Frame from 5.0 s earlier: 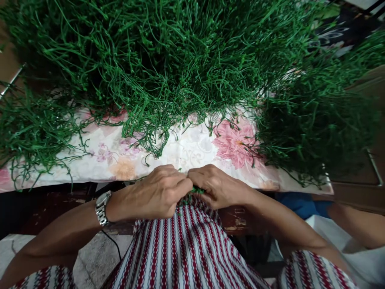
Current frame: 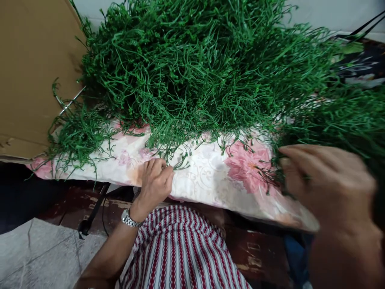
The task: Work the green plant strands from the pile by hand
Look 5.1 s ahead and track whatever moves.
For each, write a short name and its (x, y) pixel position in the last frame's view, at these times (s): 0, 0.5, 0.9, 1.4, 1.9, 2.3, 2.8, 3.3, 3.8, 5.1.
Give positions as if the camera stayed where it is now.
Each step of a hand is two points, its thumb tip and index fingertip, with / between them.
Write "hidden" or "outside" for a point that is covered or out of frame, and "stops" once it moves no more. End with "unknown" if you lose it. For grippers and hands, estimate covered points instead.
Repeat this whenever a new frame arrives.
small bunch of green plant strands: (171, 154) (184, 163) (181, 161) (180, 143) (174, 147) (159, 142) (196, 166) (162, 151) (196, 190) (191, 202)
left hand: (171, 171)/(173, 173) (189, 191)/(195, 183) (171, 138)/(176, 136) (151, 125)/(149, 126) (142, 135)/(137, 135) (121, 133)/(112, 138) (171, 150)/(168, 152) (146, 143)/(141, 142) (189, 172)/(189, 175) (194, 186)/(197, 194)

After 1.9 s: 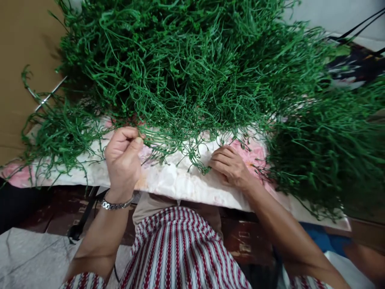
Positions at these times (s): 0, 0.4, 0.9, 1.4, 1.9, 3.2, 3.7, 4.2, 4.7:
small bunch of green plant strands: (174, 149) (159, 144) (200, 170) (163, 155) (202, 196) (196, 209) (198, 206) (195, 200) (198, 198)
left hand: (140, 138)/(135, 138) (115, 136)/(106, 142) (173, 154)/(169, 155) (145, 147)/(140, 147) (193, 177)/(193, 180) (198, 191)/(201, 199) (183, 198)/(182, 214) (196, 185)/(200, 191) (183, 219)/(183, 232)
right hand: (216, 166)/(208, 166) (224, 172)/(218, 174) (258, 160)/(252, 164) (240, 175)/(236, 177) (205, 197)/(202, 162) (209, 201)/(207, 198) (221, 211)/(220, 218) (202, 193)/(203, 191) (209, 217)/(217, 228)

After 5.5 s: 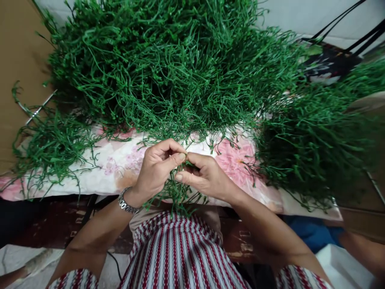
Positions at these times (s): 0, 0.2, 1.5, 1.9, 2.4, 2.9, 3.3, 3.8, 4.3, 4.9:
small bunch of green plant strands: (179, 191) (181, 189) (179, 195) (178, 199) (181, 197) (179, 193) (179, 192) (179, 193) (179, 196) (181, 204)
left hand: (187, 154)/(187, 155) (182, 154)/(183, 147) (176, 177)/(176, 181) (174, 180)/(174, 187) (174, 186)/(175, 194) (183, 167)/(183, 167) (183, 165)/(180, 167) (180, 168)/(176, 172) (182, 171)/(179, 176) (181, 183)/(176, 190)
right hand: (177, 172)/(184, 171) (181, 170)/(188, 172) (177, 182)/(177, 176) (187, 181)/(185, 185) (197, 178)/(196, 184) (180, 173)/(180, 174) (183, 172)/(184, 177) (182, 177)/(184, 181) (184, 175)/(190, 179) (203, 179)/(206, 185)

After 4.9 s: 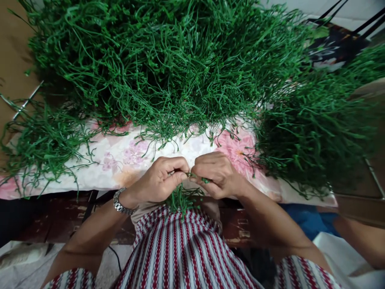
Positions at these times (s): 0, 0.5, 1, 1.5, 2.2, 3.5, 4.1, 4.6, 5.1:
small bunch of green plant strands: (183, 197) (179, 184) (178, 183) (179, 183) (177, 192) (184, 192) (176, 188) (178, 184) (183, 181)
left hand: (182, 176)/(177, 183) (187, 157)/(187, 161) (182, 157)/(178, 163) (179, 161)/(177, 164) (183, 171)/(181, 166) (184, 170)/(184, 181) (181, 165)/(179, 172) (168, 154)/(167, 159) (187, 146)/(180, 153)
right hand: (204, 171)/(208, 178) (194, 160)/(190, 158) (183, 169)/(182, 167) (184, 169)/(182, 169) (187, 169)/(186, 171) (190, 167)/(194, 177) (191, 200)/(197, 200) unknown

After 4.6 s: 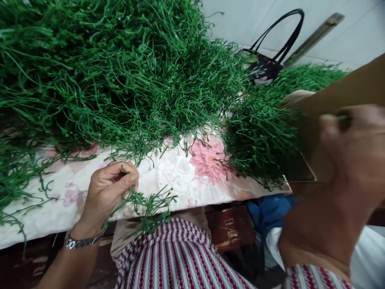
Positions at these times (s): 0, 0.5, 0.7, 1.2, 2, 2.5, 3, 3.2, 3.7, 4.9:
small bunch of green plant strands: (150, 206) (155, 201) (154, 198) (149, 207) (153, 185) (148, 188) (151, 196) (149, 199) (150, 210) (155, 220)
left hand: (138, 174)/(137, 180) (155, 164)/(150, 171) (159, 159)/(154, 166) (159, 152)/(160, 155) (149, 164)/(151, 162) (145, 161)/(144, 159) (150, 167)/(148, 171) (147, 169)/(146, 172) (143, 183)/(142, 198) (153, 192)/(149, 200)

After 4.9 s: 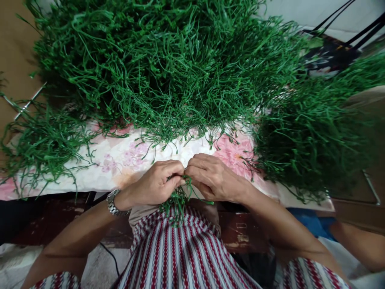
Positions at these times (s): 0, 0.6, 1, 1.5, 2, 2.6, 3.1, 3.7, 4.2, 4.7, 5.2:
small bunch of green plant strands: (179, 201) (177, 205) (181, 193) (187, 201) (179, 209) (178, 183) (177, 183) (176, 176) (189, 175) (192, 179) (185, 187)
left hand: (180, 176)/(176, 182) (178, 182)/(175, 193) (185, 172)/(184, 179) (185, 178)/(185, 186) (178, 187)/(177, 202) (187, 154)/(182, 157) (182, 144)/(176, 150) (194, 140)/(185, 147) (194, 146)/(189, 150) (195, 157)/(193, 161) (198, 169)/(196, 174)
right hand: (191, 176)/(190, 179) (199, 184)/(201, 193) (200, 165)/(199, 171) (193, 182)/(191, 185) (203, 191)/(205, 197) (182, 167)/(182, 165) (182, 164)/(183, 168) (199, 151)/(201, 156) (200, 146)/(196, 149) (202, 155)/(200, 160) (214, 165)/(213, 169)

